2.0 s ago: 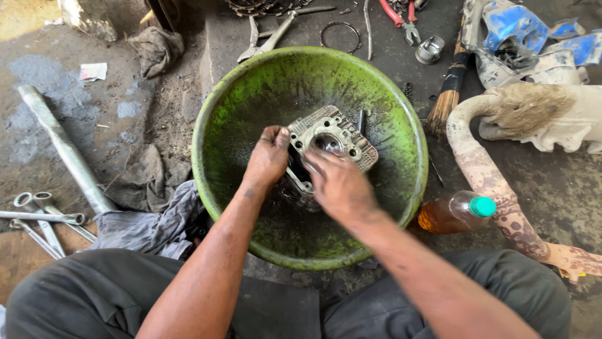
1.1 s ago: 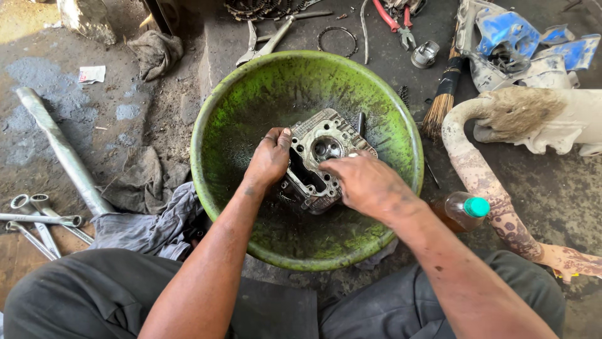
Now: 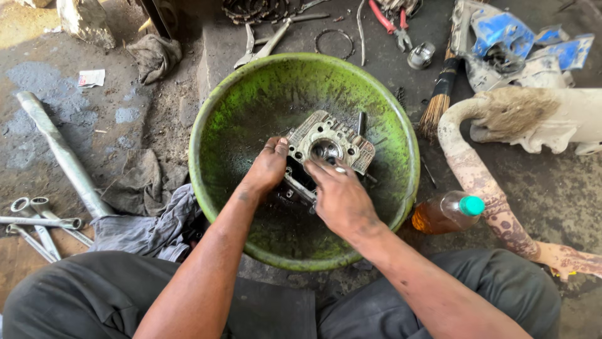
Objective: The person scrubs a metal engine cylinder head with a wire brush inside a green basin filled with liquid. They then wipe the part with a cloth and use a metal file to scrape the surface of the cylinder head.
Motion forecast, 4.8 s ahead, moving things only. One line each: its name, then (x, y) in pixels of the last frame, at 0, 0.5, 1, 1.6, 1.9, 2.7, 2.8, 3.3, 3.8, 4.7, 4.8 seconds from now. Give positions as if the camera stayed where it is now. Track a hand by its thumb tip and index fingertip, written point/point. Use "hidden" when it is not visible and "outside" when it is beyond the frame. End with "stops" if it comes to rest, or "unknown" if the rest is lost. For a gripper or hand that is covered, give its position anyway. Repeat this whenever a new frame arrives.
metal engine cylinder head: (324, 158) (328, 165) (329, 166) (327, 169) (327, 168) (325, 169) (325, 169) (325, 167) (325, 164) (330, 171) (332, 175)
small dark abrasive strip: hidden hidden hidden (355, 154) (339, 139) (346, 140) (347, 163) (359, 150) (338, 175) (343, 154) (343, 158)
left hand: (285, 137)/(282, 138) (310, 150)/(278, 140) (330, 149)/(292, 126) (329, 155)/(295, 117) (319, 159)/(290, 125) (309, 137)/(293, 123) (310, 137)/(294, 123) (318, 144)/(295, 125) (309, 134)/(295, 123) (320, 153)/(289, 124) (323, 160)/(290, 130)
right hand: (321, 187)/(309, 161) (364, 176)/(331, 158) (353, 186)/(338, 177) (354, 161)/(361, 152) (333, 138)/(336, 137) (338, 140)/(346, 137) (336, 165)/(348, 164) (350, 147)/(359, 148) (327, 176)/(339, 174) (332, 156)/(342, 138) (341, 168)/(348, 161)

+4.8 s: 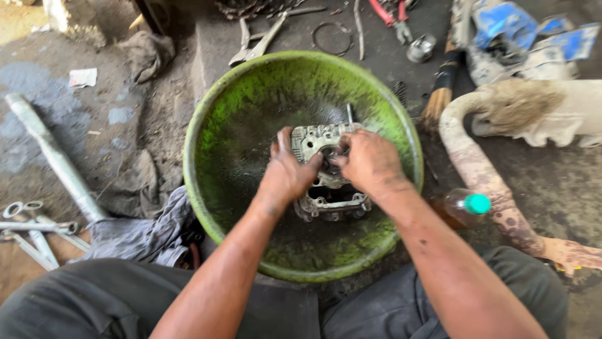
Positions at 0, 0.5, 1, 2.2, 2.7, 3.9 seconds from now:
small dark abrasive strip: (339, 153) (332, 163) (330, 150) (332, 158) (328, 148) (322, 144)
left hand: (318, 156)/(283, 125) (311, 139)/(298, 120) (309, 137)/(295, 119) (306, 135)/(294, 119) (305, 133)/(293, 117) (298, 129)/(297, 118)
right hand: (337, 163)/(344, 156) (330, 176)/(334, 169) (332, 144)/(333, 144) (336, 165)/(340, 161) (328, 142)/(333, 142) (317, 150)/(319, 142)

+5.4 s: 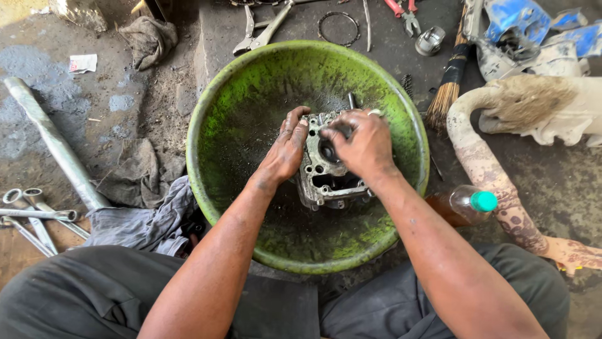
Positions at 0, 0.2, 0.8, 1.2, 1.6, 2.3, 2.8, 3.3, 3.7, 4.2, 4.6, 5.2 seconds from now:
metal engine cylinder head: (331, 160) (336, 158) (339, 158) (338, 157) (336, 156) (336, 156) (333, 152) (338, 145) (337, 136) (340, 163) (336, 153) (319, 144)
small dark abrasive strip: (337, 132) (344, 154) (374, 140) (402, 123) (389, 126) (385, 125) (419, 108) (373, 119) (439, 56) (385, 144) (389, 141) (383, 156)
left hand: (304, 123)/(310, 112) (307, 127)/(309, 110) (331, 169)/(305, 106) (349, 165)/(347, 136) (354, 169)/(344, 137) (348, 172)/(334, 134) (343, 171)/(334, 146) (348, 162)/(334, 141) (332, 157)/(326, 129) (348, 178)/(340, 159) (336, 220)/(345, 165) (285, 191)/(293, 131)
right hand: (324, 134)/(334, 130) (335, 166)/(342, 157) (360, 154)/(372, 139) (393, 124)/(394, 119) (384, 126)/(389, 120) (395, 130)/(387, 122) (428, 115)/(422, 102) (375, 122)/(372, 111) (433, 71)/(422, 60) (383, 143)/(385, 138) (383, 145)/(379, 133) (373, 155)/(376, 147)

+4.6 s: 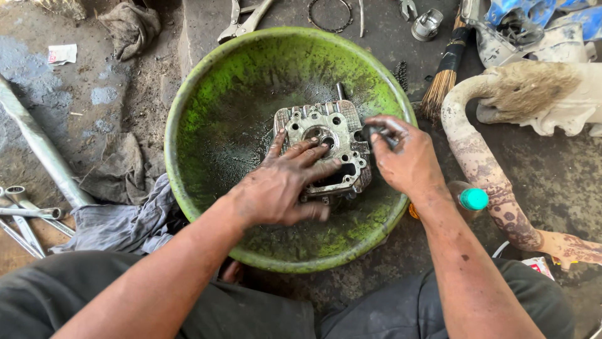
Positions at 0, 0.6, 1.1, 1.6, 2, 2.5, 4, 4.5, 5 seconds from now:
metal engine cylinder head: (322, 149) (304, 139) (296, 141) (297, 136) (298, 136) (301, 152) (304, 160) (311, 161) (311, 156)
small dark abrasive strip: (378, 135) (371, 151) (354, 149) (352, 153) (369, 143) (352, 158) (350, 137) (368, 151) (369, 146)
left hand: (323, 219)/(331, 161) (269, 189)/(277, 124) (294, 203)/(333, 129) (333, 177)/(329, 103) (337, 178)/(325, 86) (335, 167)/(317, 90) (313, 146)/(322, 104) (315, 141)/(318, 107) (314, 138)/(313, 103)
right hand: (371, 139)/(368, 127) (361, 150)/(364, 141) (347, 147)/(349, 143) (346, 147)/(348, 145) (356, 147)/(358, 142) (343, 157)/(347, 151) (341, 141)/(348, 136) (358, 151)/(361, 146) (359, 147)/(366, 144)

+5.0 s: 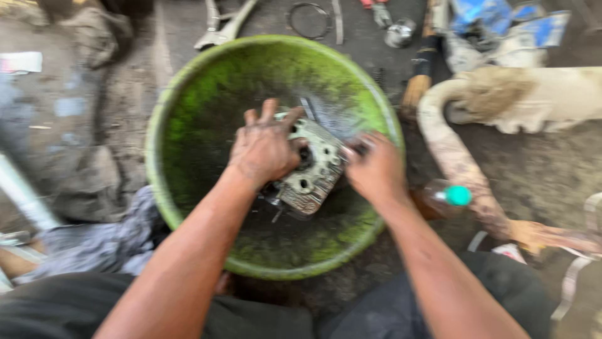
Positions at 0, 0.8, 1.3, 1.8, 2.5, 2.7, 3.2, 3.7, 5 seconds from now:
small dark abrasive strip: (356, 150) (353, 167) (359, 146) (350, 152) (343, 143) (341, 144) (347, 149) (350, 146) (323, 171)
left hand: (302, 144)/(300, 108) (306, 137)/(295, 106) (305, 131)/(291, 104) (303, 137)/(285, 108) (302, 137)/(284, 108) (301, 132)/(281, 103) (303, 136)/(282, 104) (303, 136)/(281, 102) (292, 134)/(254, 109)
right hand: (346, 151)/(352, 148) (343, 166)/(346, 162) (346, 149)/(348, 145) (358, 162)/(342, 151) (355, 157)/(342, 135) (353, 161)/(343, 139) (362, 156)/(342, 146) (360, 154)/(342, 135) (331, 172)/(326, 160)

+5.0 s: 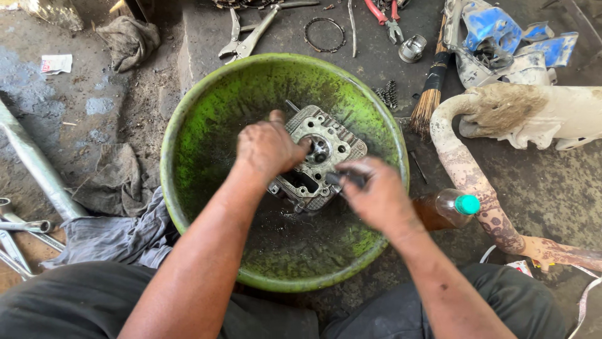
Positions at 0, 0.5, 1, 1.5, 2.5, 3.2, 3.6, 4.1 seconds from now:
metal engine cylinder head: (315, 158) (316, 157) (315, 156) (315, 156) (287, 125) (243, 138) (274, 137) (293, 132)
green plastic basin: (285, 171) (285, 171) (285, 171) (285, 171) (285, 171) (264, 174) (278, 163) (278, 163)
small dark abrasive strip: (344, 178) (341, 176) (348, 179) (351, 184) (367, 180) (319, 191) (319, 191) hidden
small grey metal part: hidden hidden hidden hidden hidden (397, 166) (396, 144) (467, 104)
left hand: (306, 141)/(270, 115) (315, 138)/(288, 106) (313, 139)/(287, 107) (314, 139)/(285, 106) (267, 128)/(234, 98) (233, 129)/(211, 127) (263, 124)/(230, 105) (283, 120)/(240, 100)
right hand: (345, 180)/(340, 168) (334, 175)/(337, 172) (335, 178)/(338, 176) (339, 184)/(342, 181) (370, 184)/(362, 169) (361, 138)/(376, 129) (394, 149)/(400, 155) (451, 104)/(467, 99)

